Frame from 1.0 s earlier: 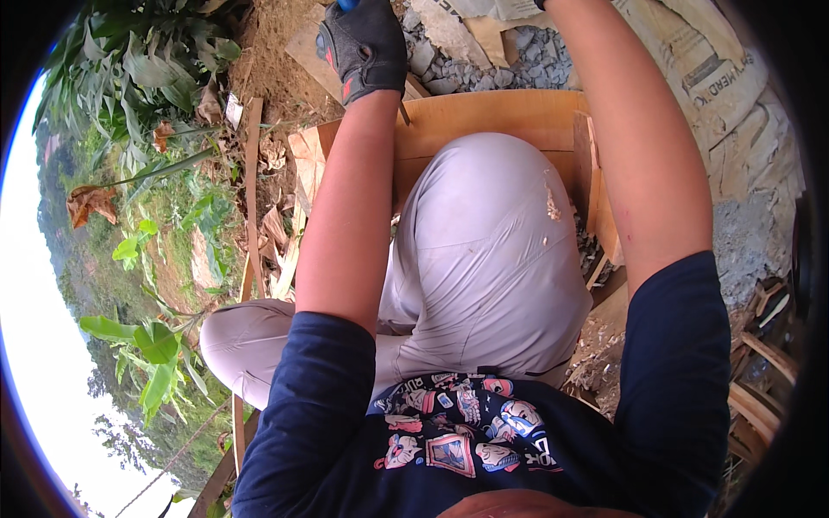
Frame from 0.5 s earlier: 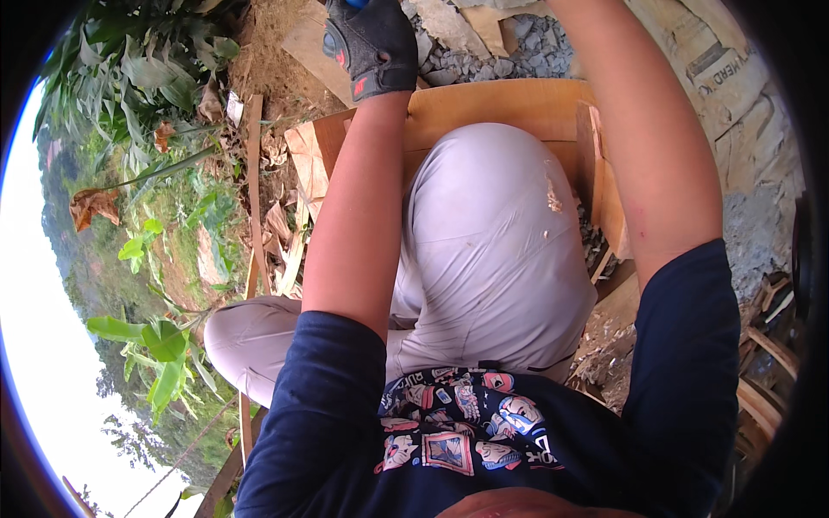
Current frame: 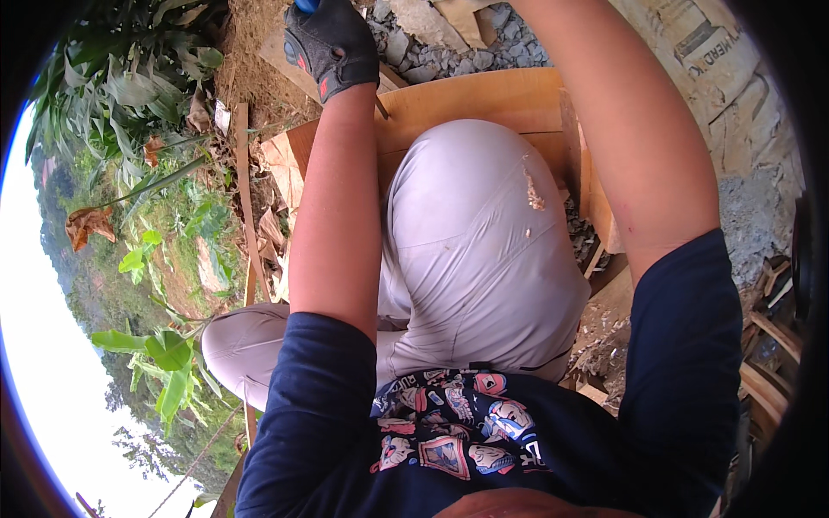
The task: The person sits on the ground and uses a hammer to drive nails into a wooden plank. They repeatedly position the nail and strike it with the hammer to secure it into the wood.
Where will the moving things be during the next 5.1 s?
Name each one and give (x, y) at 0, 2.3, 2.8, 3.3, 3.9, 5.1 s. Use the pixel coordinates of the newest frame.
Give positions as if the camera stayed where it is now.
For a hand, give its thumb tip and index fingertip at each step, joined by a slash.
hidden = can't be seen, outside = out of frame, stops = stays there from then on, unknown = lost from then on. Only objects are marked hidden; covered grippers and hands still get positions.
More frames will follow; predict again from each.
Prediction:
blue-handled chisel: (307, 5) (316, 10) (383, 116) stops
left hand: outside/(318, 2) outside/(332, 4) outside stops

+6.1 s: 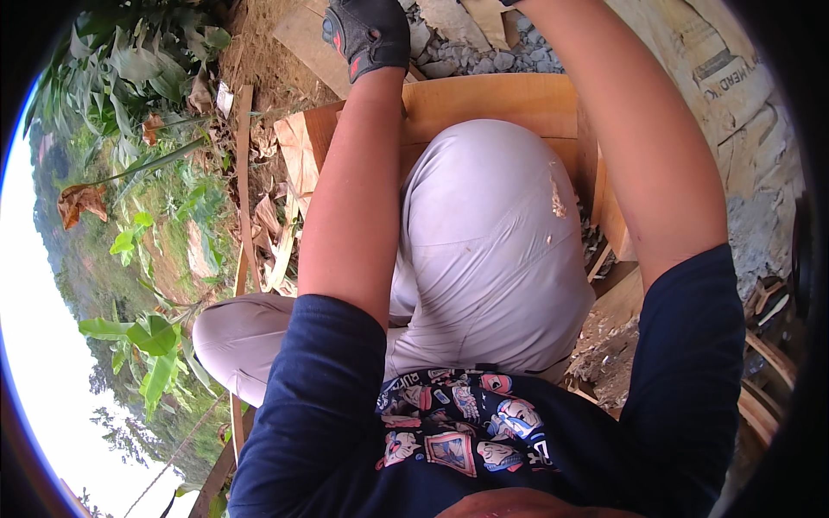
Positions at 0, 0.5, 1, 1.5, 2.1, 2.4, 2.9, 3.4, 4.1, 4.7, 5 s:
blue-handled chisel: (404, 110) (401, 111) (400, 111) (402, 110) (402, 110) (403, 110) outside stops

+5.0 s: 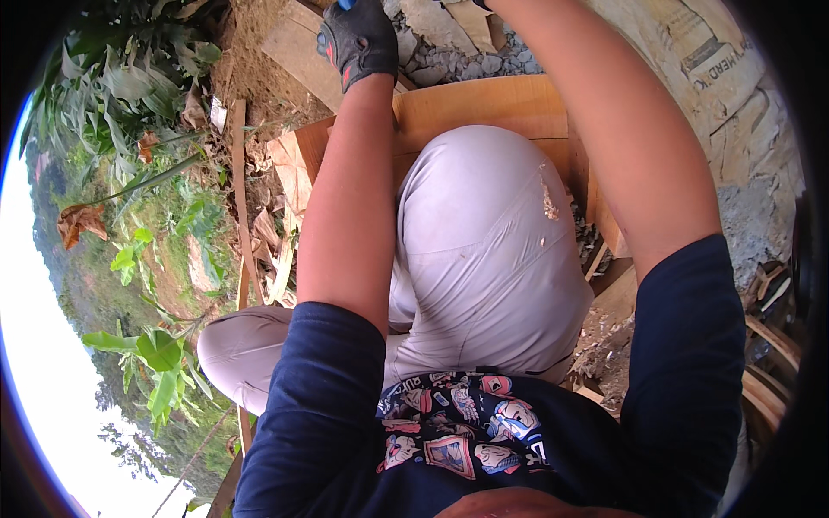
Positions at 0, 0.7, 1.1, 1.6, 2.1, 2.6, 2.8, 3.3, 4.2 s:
blue-handled chisel: (346, 4) (344, 5) (345, 1) outside outside (400, 116) (399, 110) hidden hidden
left hand: outside outside outside outside/(342, 9) outside outside/(349, 4) outside (191, 3)/(212, 16) (178, 22)/(205, 28)
right hand: outside outside outside outside outside outside outside outside (376, 57)/(368, 54)

